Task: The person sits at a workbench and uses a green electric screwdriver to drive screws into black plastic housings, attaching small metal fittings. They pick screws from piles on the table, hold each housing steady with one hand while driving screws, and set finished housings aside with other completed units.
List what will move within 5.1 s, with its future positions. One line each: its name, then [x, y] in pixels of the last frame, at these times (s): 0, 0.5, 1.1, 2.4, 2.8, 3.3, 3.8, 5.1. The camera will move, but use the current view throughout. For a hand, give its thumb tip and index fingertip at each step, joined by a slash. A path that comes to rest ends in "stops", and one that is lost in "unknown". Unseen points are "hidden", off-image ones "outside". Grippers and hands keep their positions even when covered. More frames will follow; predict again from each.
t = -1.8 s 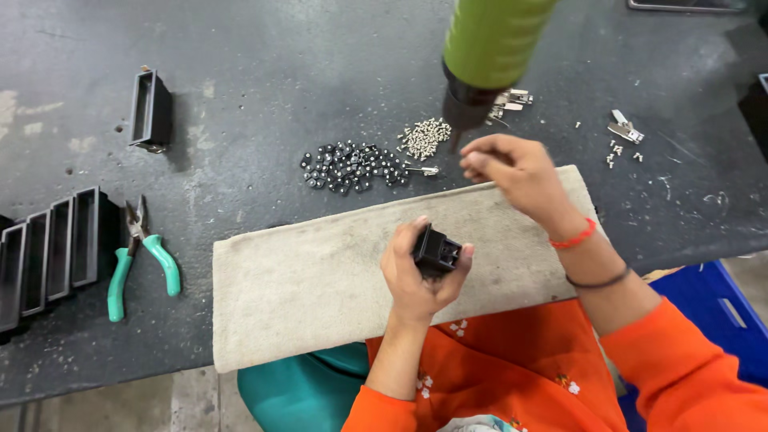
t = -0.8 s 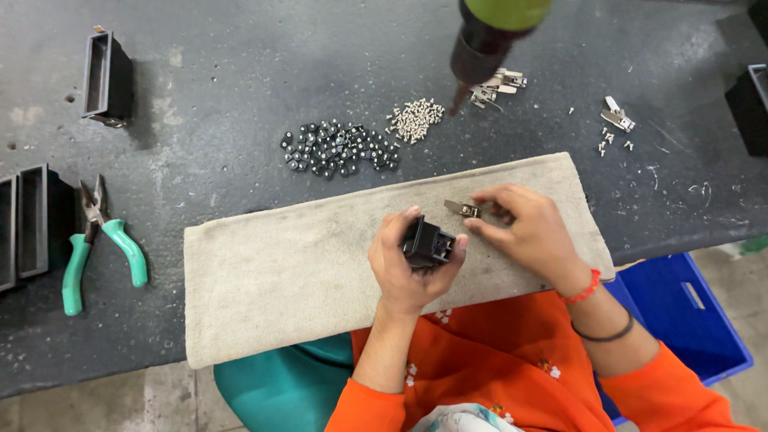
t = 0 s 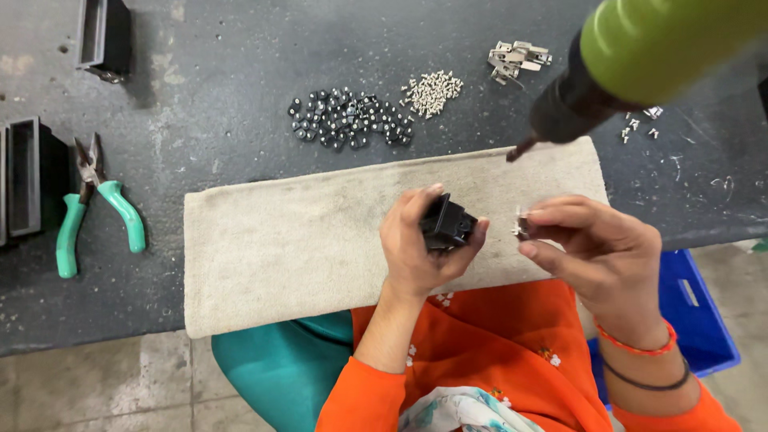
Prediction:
black plastic housing: [446, 224] [459, 219] [465, 205] [457, 207] [464, 217] [469, 217] [473, 216] [491, 220]
green electric screwdriver: [654, 54] [654, 54] [654, 54] [763, 26] [668, 211] [646, 202] [653, 216] outside
metal clip fitting: [521, 226] [479, 211] [481, 200] [467, 201] [472, 209] [476, 210] [479, 209] [487, 186]
left hand: [484, 221]/[436, 185] [492, 230]/[446, 184] [497, 217]/[456, 165] [494, 194]/[463, 163] [502, 204]/[469, 171] [503, 208]/[473, 171] [515, 209]/[477, 171] [536, 231]/[434, 126]
right hand: [527, 251]/[534, 220] [494, 235]/[500, 206] [493, 222]/[501, 194] [709, 69]/[736, 20] [752, 214]/[740, 191] [730, 217]/[713, 210] [689, 247]/[722, 223] [692, 149]/[695, 146]

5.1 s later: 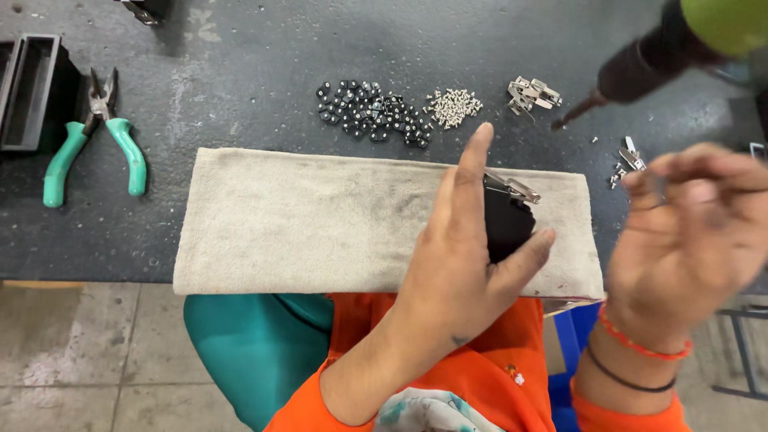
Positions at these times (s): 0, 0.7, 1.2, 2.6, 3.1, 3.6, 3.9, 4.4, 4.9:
black plastic housing: [505, 222] [484, 228] [458, 205] [463, 208] [464, 210] [453, 209] [455, 211] [449, 214] [435, 211]
green electric screwdriver: [684, 42] [684, 42] [684, 42] [611, 201] [603, 182] [665, 99] outside stops
metal clip fitting: [514, 187] [422, 239] hidden hidden hidden hidden hidden hidden hidden
left hand: [543, 239]/[471, 128] [485, 253]/[445, 182] [487, 206]/[461, 168] [492, 209]/[464, 170] [492, 212]/[463, 170] [487, 209]/[458, 171] [483, 218]/[455, 172] [471, 222]/[453, 173] [469, 210]/[439, 174]
right hand: [686, 189]/[688, 186] [548, 228]/[545, 194] [647, 130]/[708, 80] [674, 202]/[660, 199] [666, 179]/[665, 140] [637, 152]/[661, 97] [470, 236]/[492, 207] [463, 247]/[473, 235] [533, 129]/[541, 118]

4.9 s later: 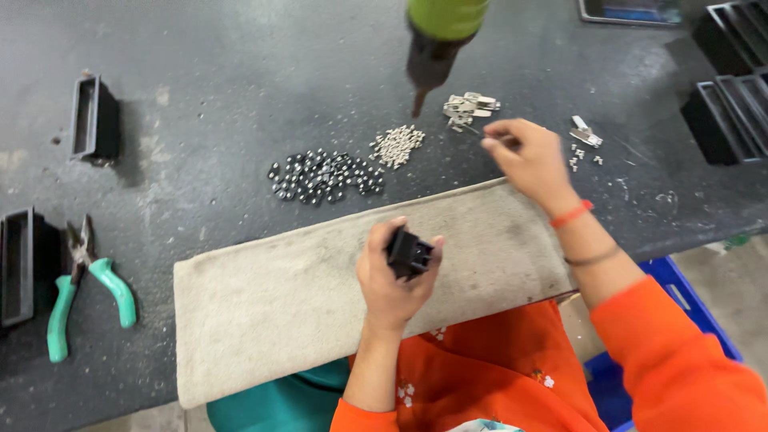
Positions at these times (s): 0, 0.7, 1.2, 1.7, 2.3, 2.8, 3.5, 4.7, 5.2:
black plastic housing: [408, 253] [391, 256] [403, 259] [412, 258] [415, 254] [407, 259] [417, 263] stops
metal clip fitting: hidden [471, 236] [472, 240] [431, 252] [430, 249] [423, 254] stops
left hand: [441, 241]/[399, 219] [425, 243]/[385, 222] [435, 244]/[395, 222] [441, 253]/[408, 220] [445, 258]/[411, 218] [442, 263]/[400, 218] [448, 257]/[413, 222] [457, 255]/[407, 222] [455, 247]/[411, 219]
right hand: [483, 140]/[487, 127] [470, 228]/[461, 227] [483, 252]/[484, 236] [445, 279]/[448, 242] [438, 271]/[445, 239] [437, 279]/[435, 247] [437, 279]/[438, 247] [431, 286]/[434, 254] [448, 275]/[447, 239]

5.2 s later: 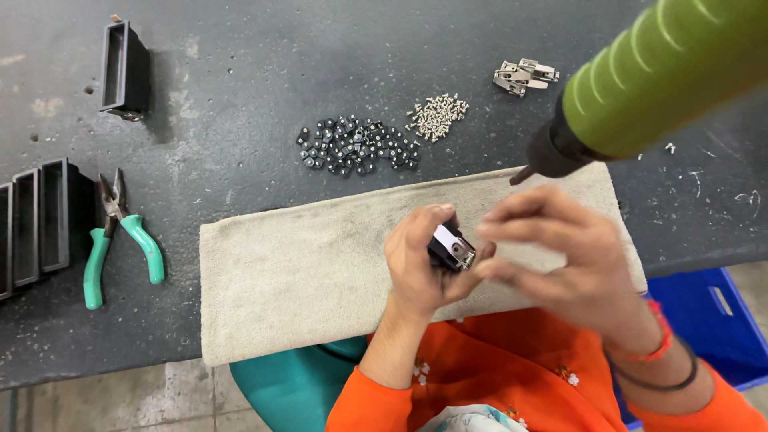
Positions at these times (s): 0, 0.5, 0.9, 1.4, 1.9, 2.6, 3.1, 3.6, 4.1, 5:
black plastic housing: [446, 250] [451, 242] [457, 246] [462, 244] [464, 240] [475, 235] [475, 234] [470, 236] [475, 236] [483, 236]
green electric screwdriver: [648, 78] [648, 78] [648, 78] [648, 78] [648, 78] [648, 78] [648, 78] [690, 169] [681, 226] [679, 231]
metal clip fitting: [455, 246] [459, 238] [466, 243] [471, 239] [474, 242] [484, 228] [486, 227] [481, 230] [486, 230] [495, 229]
small silver screw: hidden hidden [455, 116] [487, 147] [474, 235] [484, 229] [490, 233] [485, 234] [491, 236] [500, 234]
left hand: [492, 238]/[447, 204] [497, 241]/[455, 200] [501, 243]/[460, 201] [506, 241]/[465, 198] [509, 240]/[470, 192] [516, 240]/[477, 188] [519, 228]/[479, 188] [515, 231]/[474, 190] [521, 235]/[480, 188] [526, 237]/[484, 189]
right hand: [482, 269]/[486, 230] [473, 118]/[475, 109] [454, 116]/[461, 107] [492, 151]/[495, 138] [490, 245]/[481, 225] [511, 250]/[486, 227] [567, 192]/[571, 170] [664, 180]/[686, 167] [719, 239]/[735, 245] [671, 272]/[753, 240]

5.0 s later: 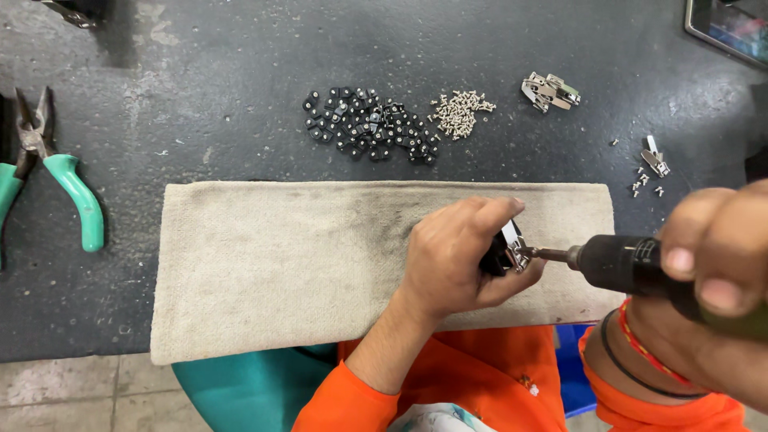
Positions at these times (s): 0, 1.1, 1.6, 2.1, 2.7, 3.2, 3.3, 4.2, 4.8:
black plastic housing: [500, 250] [509, 255] [515, 230] [540, 273] [463, 213] [479, 235] [480, 236] [494, 235] outside
green electric screwdriver: [684, 274] [699, 263] outside outside outside [746, 208] [722, 230] [704, 232] [691, 101]
metal clip fitting: [515, 245] [526, 249] [536, 221] [554, 252] [466, 198] [485, 225] [488, 225] [507, 228] hidden
left hand: [542, 257]/[514, 202] [552, 261]/[525, 204] [531, 241]/[519, 178] [543, 281]/[536, 223] [505, 211]/[471, 160] [513, 233]/[487, 189] [516, 234]/[489, 190] [537, 237]/[509, 191] [333, 20]/outside
right hand: [676, 312]/outside outside [686, 257]/[694, 257] [562, 267]/[568, 257] outside outside outside outside [617, 173]/[628, 158]

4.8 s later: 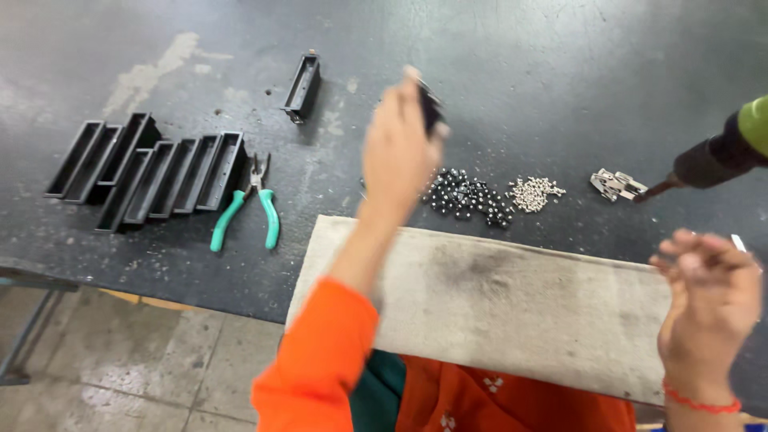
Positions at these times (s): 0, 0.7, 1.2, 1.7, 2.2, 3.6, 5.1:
black plastic housing: [427, 108] [343, 76] [329, 103] stops
teal-handled pliers: [251, 199] [251, 199] [255, 192] [249, 211] [311, 267] [298, 260] [298, 260]
left hand: [442, 126]/[407, 70] [355, 77]/[326, 45] [285, 208]/[256, 200] [260, 223]/[239, 236] [323, 280]/[301, 283] [450, 396]/[414, 363] [308, 358]/[300, 336]
right hand: [688, 262]/[701, 251] [641, 288]/[647, 287] [623, 269]/[632, 264] [617, 269]/[626, 265] [616, 272]/[626, 265] [593, 254]/[595, 253] [588, 260]/[591, 259]

